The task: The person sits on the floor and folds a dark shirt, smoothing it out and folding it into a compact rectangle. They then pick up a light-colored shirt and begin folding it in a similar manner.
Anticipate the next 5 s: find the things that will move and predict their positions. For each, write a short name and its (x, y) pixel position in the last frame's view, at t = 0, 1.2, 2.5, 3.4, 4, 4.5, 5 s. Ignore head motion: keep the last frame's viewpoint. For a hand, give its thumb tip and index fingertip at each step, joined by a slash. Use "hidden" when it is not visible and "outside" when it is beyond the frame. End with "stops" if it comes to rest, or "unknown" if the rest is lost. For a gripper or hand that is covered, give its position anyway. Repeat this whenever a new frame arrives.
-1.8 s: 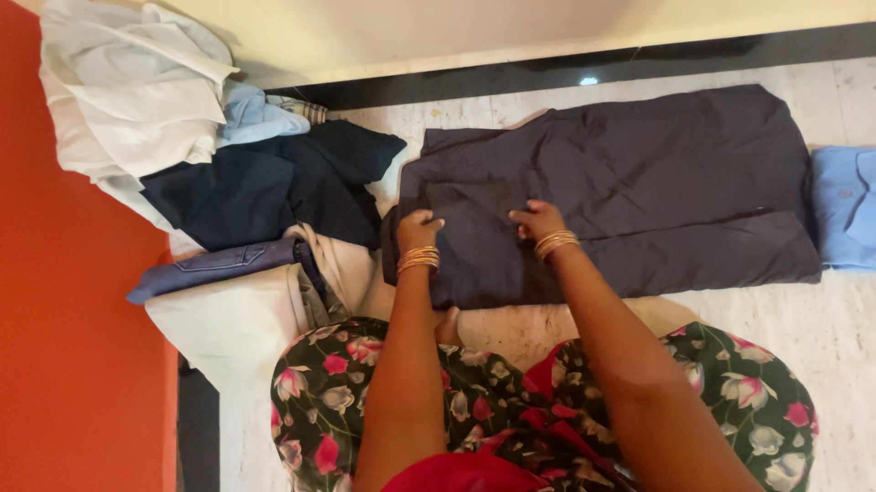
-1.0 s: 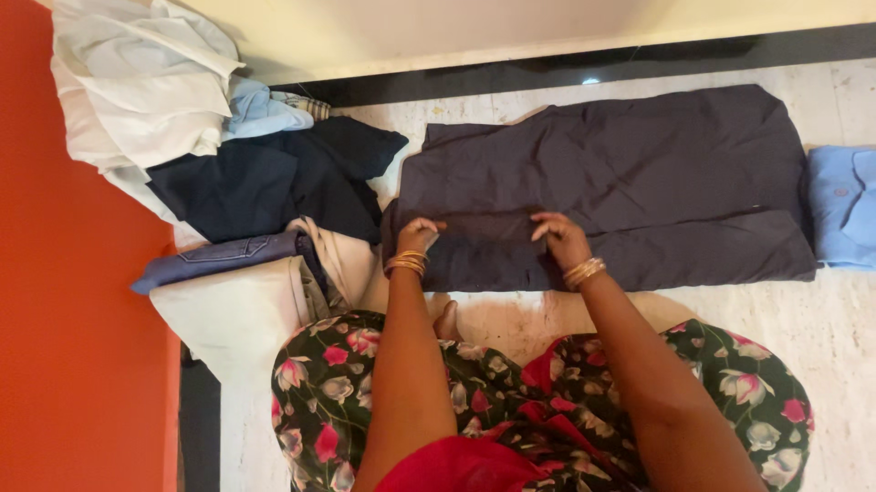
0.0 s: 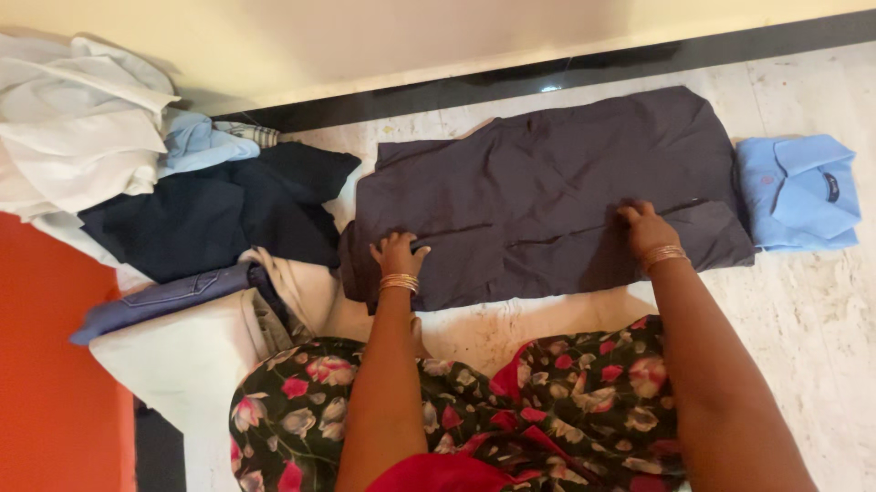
dark grey button-up shirt: (547, 205) (558, 201) (558, 198) (540, 233) (561, 232) (552, 231) (567, 255)
left hand: (427, 250)/(413, 238) (486, 263)/(458, 229) (477, 267)/(451, 232) (492, 266)/(473, 234) (501, 260)/(485, 229) (496, 172)/(488, 134) (513, 260)/(526, 248)
right hand: (634, 228)/(621, 214) (645, 197)/(685, 172) (501, 248)/(516, 209) (530, 254)/(545, 218) (670, 185)/(716, 164) (577, 195)/(601, 165) (687, 162)/(717, 157)

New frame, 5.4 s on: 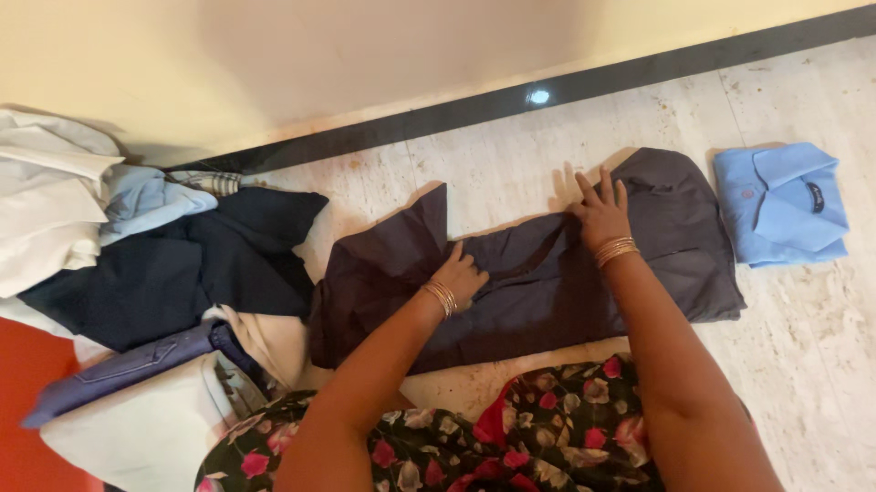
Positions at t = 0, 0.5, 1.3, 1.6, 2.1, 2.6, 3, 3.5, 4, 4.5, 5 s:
dark grey button-up shirt: (531, 284) (535, 293) (529, 294) (519, 293) (527, 288) (524, 294) (511, 301) (525, 306) stops
left hand: (469, 300)/(477, 280) (412, 258)/(410, 258) (450, 287)/(444, 263) (446, 265)/(418, 237) (390, 260)/(346, 257) (422, 273)/(382, 258) (393, 284)/(351, 266) (364, 375)/(352, 350) (373, 360)/(375, 327) (357, 299)/(346, 291) (355, 296)/(347, 288)
right hand: (589, 210)/(576, 195) (685, 229)/(679, 230) (591, 243)/(604, 226) (481, 262)/(501, 228) (666, 211)/(710, 220) (529, 238)/(560, 215) (563, 241)/(594, 223) (421, 367)/(405, 352) (426, 349)/(429, 319) (452, 296)/(450, 300) (450, 296)/(452, 299)

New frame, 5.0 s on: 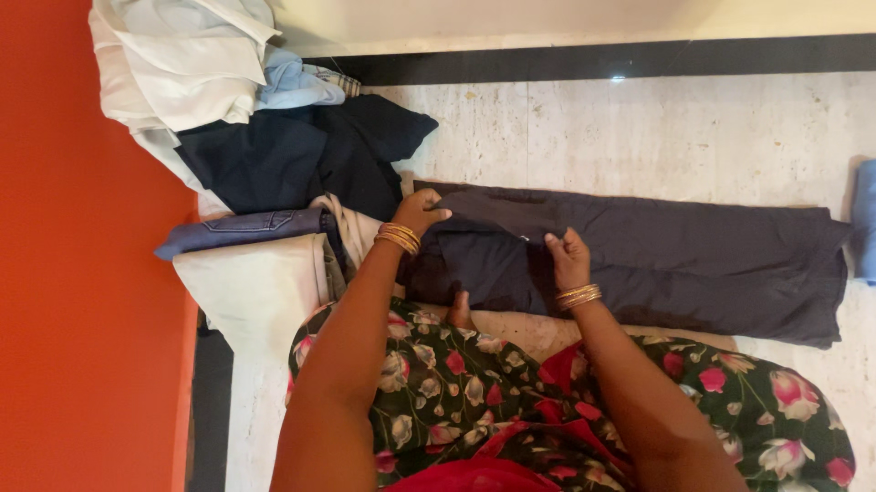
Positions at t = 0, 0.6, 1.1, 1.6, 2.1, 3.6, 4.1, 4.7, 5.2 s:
dark grey button-up shirt: (621, 262) (624, 269) (624, 267) (619, 266) (618, 263) (607, 247) (595, 249) (605, 246) (574, 243)
left hand: (449, 217)/(441, 208) (451, 251)/(437, 247) (445, 231)/(436, 229) (434, 239)/(425, 235) (540, 254)/(509, 220) (568, 236)/(547, 200) unknown
right hand: (546, 237)/(547, 240) (533, 253)/(542, 228) (539, 251)/(538, 233) (525, 264)/(532, 236) (599, 234)/(637, 221) (620, 227)/(664, 203) (834, 263)/outside (803, 271)/(819, 275) (728, 256)/(753, 231)

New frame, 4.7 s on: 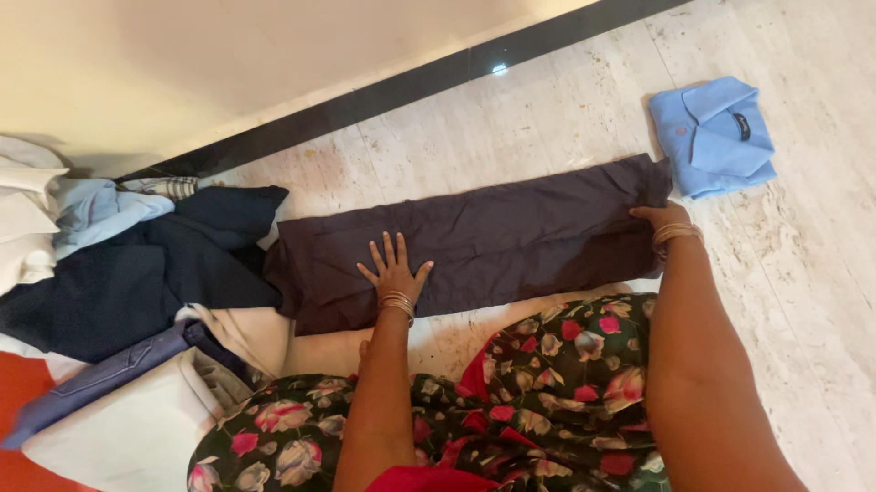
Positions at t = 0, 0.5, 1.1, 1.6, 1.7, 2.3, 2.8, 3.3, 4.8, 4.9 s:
dark grey button-up shirt: (472, 246) (442, 255) (409, 263) (403, 271) (403, 270) (400, 259) (410, 257) (413, 254) (424, 259) (425, 260)
left hand: (432, 263)/(397, 234) (437, 254)/(427, 242) (463, 263)/(458, 251) (443, 267)/(437, 255) (435, 268)/(426, 255) (472, 272)/(448, 239) (469, 276)/(442, 244) (438, 273)/(430, 254) (386, 267)/(361, 261) (386, 266)/(358, 260)
right hand: (628, 208)/(645, 206) (564, 218)/(574, 191) (522, 214)/(526, 194) (523, 229)/(526, 213) (522, 232)/(524, 216) (477, 235)/(499, 206) (500, 218)/(526, 200) (521, 243)/(539, 237) (436, 258)/(442, 223) (428, 255)/(434, 218)

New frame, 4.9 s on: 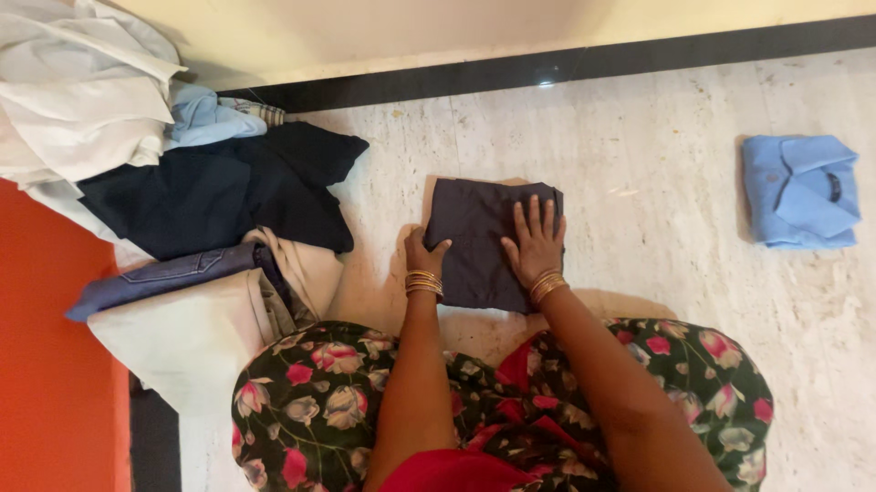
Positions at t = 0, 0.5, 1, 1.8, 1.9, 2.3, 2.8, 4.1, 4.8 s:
dark grey button-up shirt: (494, 245) (501, 235) (546, 225) (515, 238) (520, 241) (494, 238) (489, 242) stops
left hand: (450, 240)/(423, 228) (459, 226)/(455, 221) (544, 306)/(560, 284) (436, 250)/(408, 244) (450, 259)/(440, 259) (466, 264)/(438, 254) (445, 256)/(428, 257) (442, 259)/(429, 256) (447, 260)/(435, 263)
right hand: (504, 239)/(520, 205) (513, 220)/(526, 192) (695, 228)/(688, 216) (502, 283)/(500, 284) (531, 260)/(533, 255) (536, 267)/(550, 255) (548, 268)/(552, 263) (549, 256)/(547, 260) (544, 264)/(552, 262)

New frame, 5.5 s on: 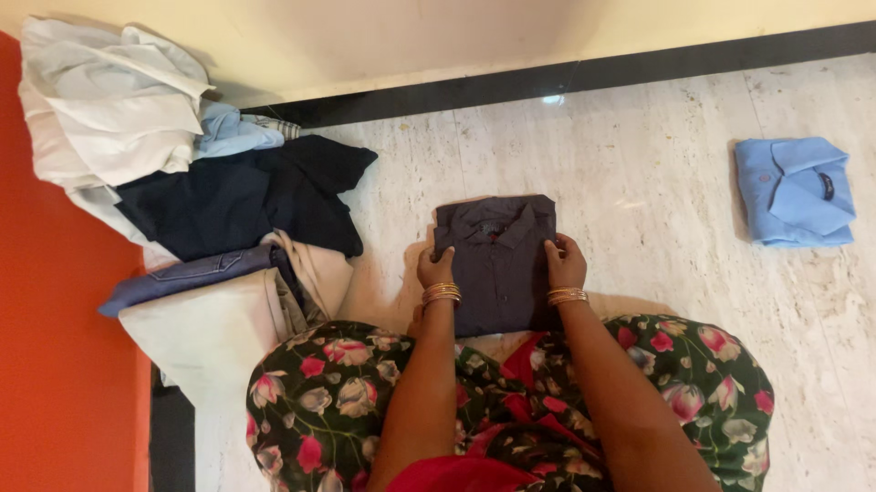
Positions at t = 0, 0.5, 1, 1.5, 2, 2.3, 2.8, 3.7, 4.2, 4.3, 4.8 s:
left hand: (452, 247)/(438, 247) (448, 227)/(439, 226) (447, 221)/(436, 224) (503, 237)/(479, 213) (500, 255)/(476, 228) (504, 291)/(478, 256) (499, 325)/(476, 287) (489, 282)/(456, 259) (497, 284)/(462, 258) stops
right hand: (547, 242)/(557, 236) (556, 223)/(557, 225) (554, 218)/(559, 220) (507, 234)/(524, 206) (504, 244)/(518, 215) (505, 257)/(517, 224) (499, 335)/(514, 286) (514, 262)/(521, 242) (510, 247)/(530, 220) (511, 245)/(530, 217) (495, 317)/(496, 286)

